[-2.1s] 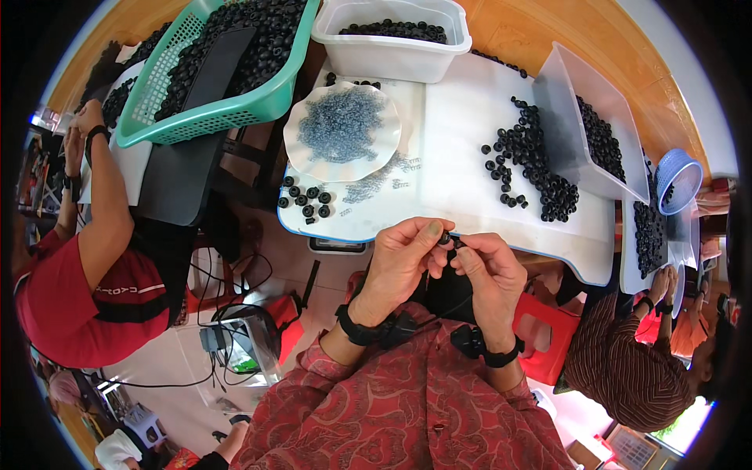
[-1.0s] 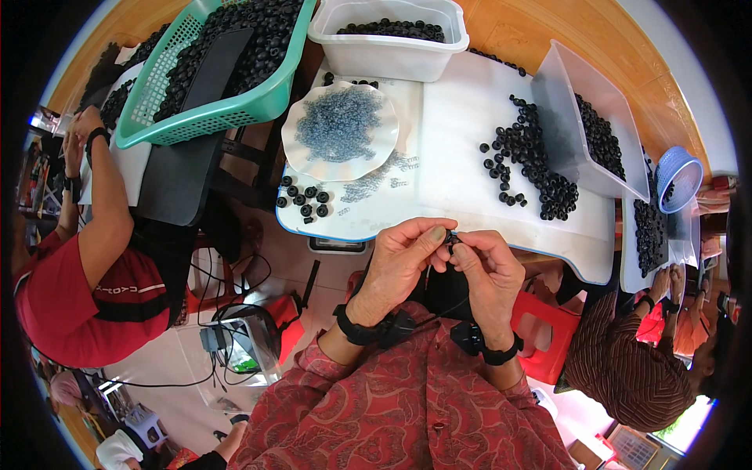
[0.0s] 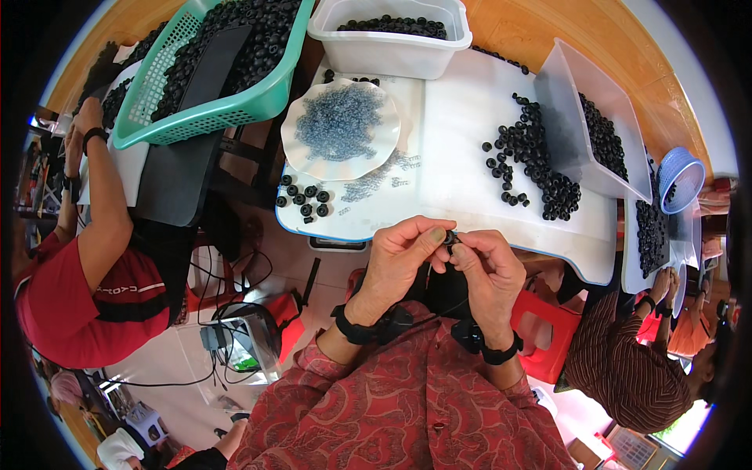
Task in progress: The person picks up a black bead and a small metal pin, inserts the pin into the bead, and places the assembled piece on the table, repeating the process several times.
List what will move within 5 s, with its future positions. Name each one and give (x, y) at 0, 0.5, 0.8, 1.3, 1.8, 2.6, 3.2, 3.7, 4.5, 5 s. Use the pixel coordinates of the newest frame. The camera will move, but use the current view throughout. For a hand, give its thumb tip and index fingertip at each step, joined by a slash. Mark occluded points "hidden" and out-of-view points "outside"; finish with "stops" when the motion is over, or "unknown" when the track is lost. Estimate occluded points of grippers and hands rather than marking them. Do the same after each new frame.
left hand: (440, 232)/(453, 225) (439, 233)/(452, 229) (440, 235)/(452, 230) (440, 234)/(451, 230) (440, 238)/(450, 234) (437, 239)/(441, 236) (437, 239)/(437, 226) (439, 239)/(435, 220) (444, 260)/(447, 232) (456, 270)/(450, 237)
right hand: (458, 249)/(462, 239) (457, 252)/(461, 243) (455, 254)/(460, 246) (454, 252)/(459, 242) (452, 254)/(455, 247) (453, 257)/(455, 245) (445, 263)/(448, 228) (441, 267)/(442, 236) (450, 258)/(457, 223) (452, 258)/(460, 224)

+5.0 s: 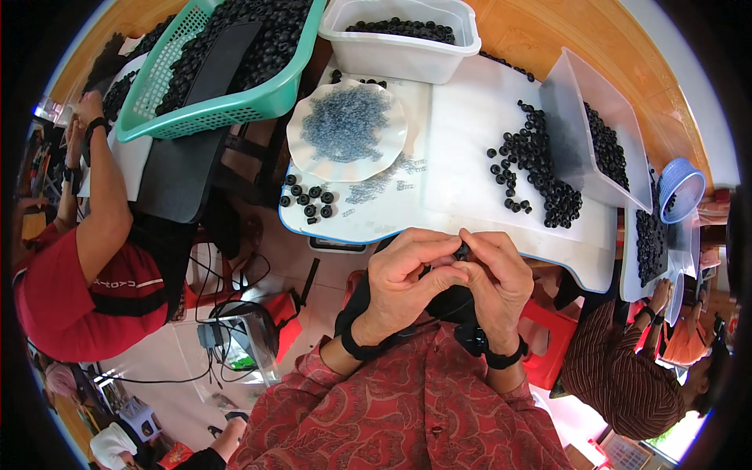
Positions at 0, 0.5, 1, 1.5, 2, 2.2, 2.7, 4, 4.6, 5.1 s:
black bead assembly: (462, 250) (461, 252) (466, 248) (463, 250) (460, 251) (459, 248) (462, 238) (438, 223) (434, 204) (438, 198)
left hand: (459, 274)/(455, 242) (462, 274)/(457, 246) (466, 269)/(456, 244) (465, 272)/(454, 230) (468, 280)/(469, 227) (468, 274)/(468, 227) (464, 260)/(461, 217) (431, 223)/(436, 211) (427, 203)/(431, 195) (431, 198)/(434, 190)
right hand: (455, 263)/(465, 229) (455, 264)/(464, 233) (456, 264)/(469, 230) (454, 264)/(466, 235) (454, 264)/(464, 237) (455, 260)/(463, 238) (455, 251)/(461, 227) (445, 232)/(447, 222) (441, 211)/(444, 196) (449, 204)/(449, 192)

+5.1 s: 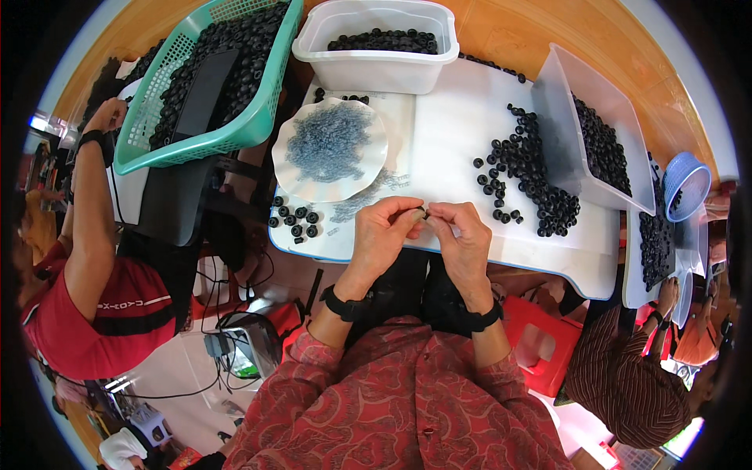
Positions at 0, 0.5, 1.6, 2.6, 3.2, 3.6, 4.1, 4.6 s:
black bead assembly: (424, 213) hidden hidden hidden hidden hidden hidden (389, 229)
left hand: (417, 213)/(420, 205) (422, 207)/(426, 198) (419, 199)/(422, 191) (419, 207)/(428, 199) (434, 214)/(437, 207) (423, 237)/(425, 222) (387, 240)/(389, 224) (389, 244)/(376, 217)
right hand: (436, 218)/(435, 206) (435, 213)/(436, 200) (440, 211)/(444, 194) (442, 212)/(446, 198) (449, 211)/(453, 195) (433, 233)/(434, 223) (404, 231)/(402, 220) (401, 235)/(392, 220)

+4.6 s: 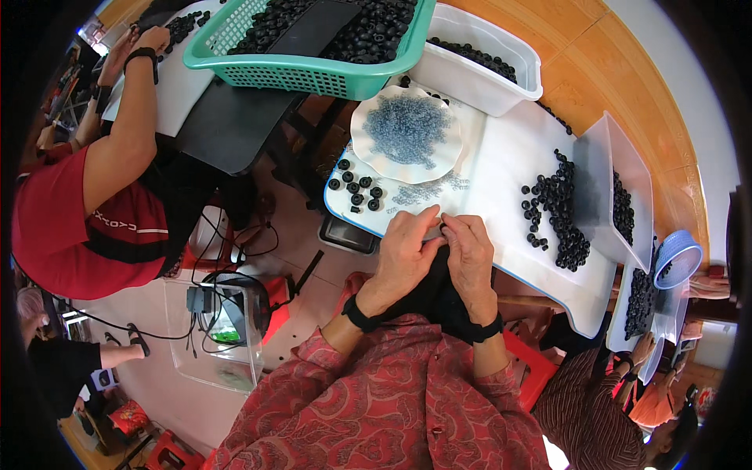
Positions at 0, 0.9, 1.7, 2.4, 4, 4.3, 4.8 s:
black bead assembly: (442, 223) (448, 215) (465, 234) (456, 239) (463, 237) (469, 247) (485, 255)
left hand: (436, 237)/(438, 208) (420, 232)/(417, 216) (446, 246)/(448, 229) (442, 245)/(446, 232) (448, 248)/(452, 228) (456, 253)/(461, 239) (471, 260)/(477, 247)
right hand: (449, 232)/(447, 216) (452, 222)/(456, 213) (471, 239)/(470, 223) (463, 247)/(463, 228) (467, 241)/(466, 225) (473, 256)/(473, 236) (486, 265)/(490, 244)

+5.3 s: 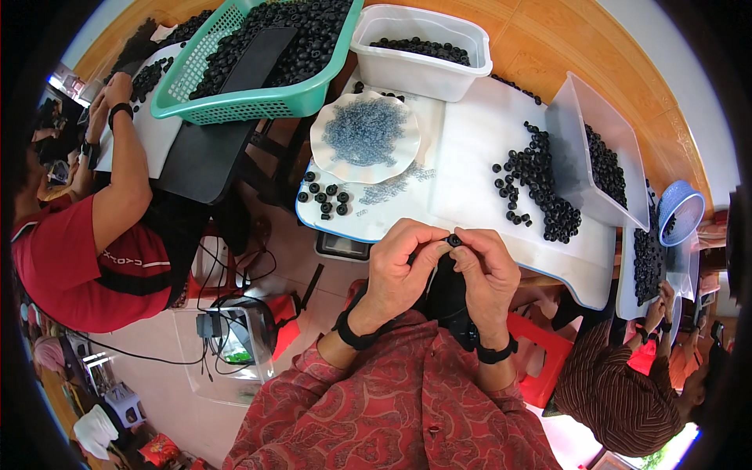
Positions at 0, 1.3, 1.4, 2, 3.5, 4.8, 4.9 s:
black bead assembly: (454, 240) (448, 243) (448, 243) (444, 241) (443, 241) (453, 126) (460, 66)
left hand: (442, 243)/(442, 235) (436, 238)/(439, 236) (435, 238)/(438, 236) (434, 239)/(433, 237) (432, 228)/(436, 239) (446, 118)/(449, 127) (448, 65)/(453, 74)

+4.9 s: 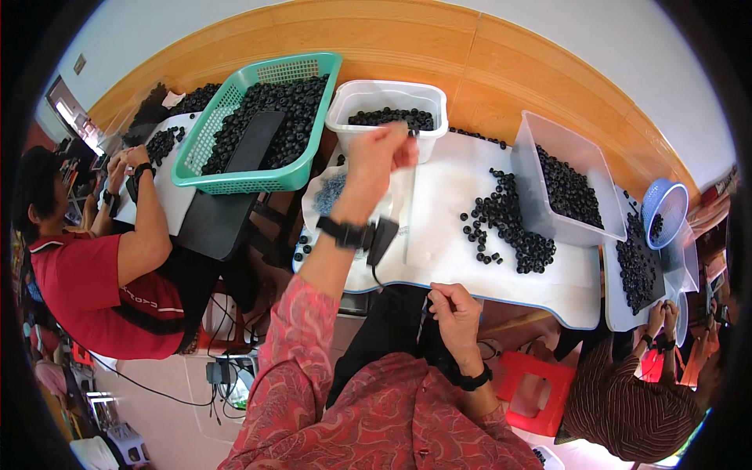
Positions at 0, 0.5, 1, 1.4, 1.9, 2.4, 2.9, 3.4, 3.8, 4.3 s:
small black bead: (499, 261) (499, 261) (499, 261) (499, 262) (506, 265) hidden hidden hidden (433, 303) (444, 261)
round black bead: (481, 257) (481, 257) (481, 257) (481, 257) (480, 258) (479, 258) (474, 261) (467, 255) (452, 259) (421, 267)
left hand: (402, 134)/(408, 141) (428, 235)/(432, 235) (433, 279)/(432, 275) (446, 282)/(445, 276) (478, 268)/(482, 257) (478, 265)/(479, 255) (472, 268)/(473, 256) (464, 261)/(467, 247) (450, 267)/(454, 251) (422, 269)/(427, 260)
right hand: (433, 293)/(432, 287) (444, 295)/(444, 288) (486, 278)/(489, 271) (496, 269)/(501, 260) (508, 273)/(506, 266) (533, 304)/(529, 306) (515, 342)/(508, 341) (505, 352)/(493, 343) (436, 316)/(428, 301) (445, 267)/(441, 257)

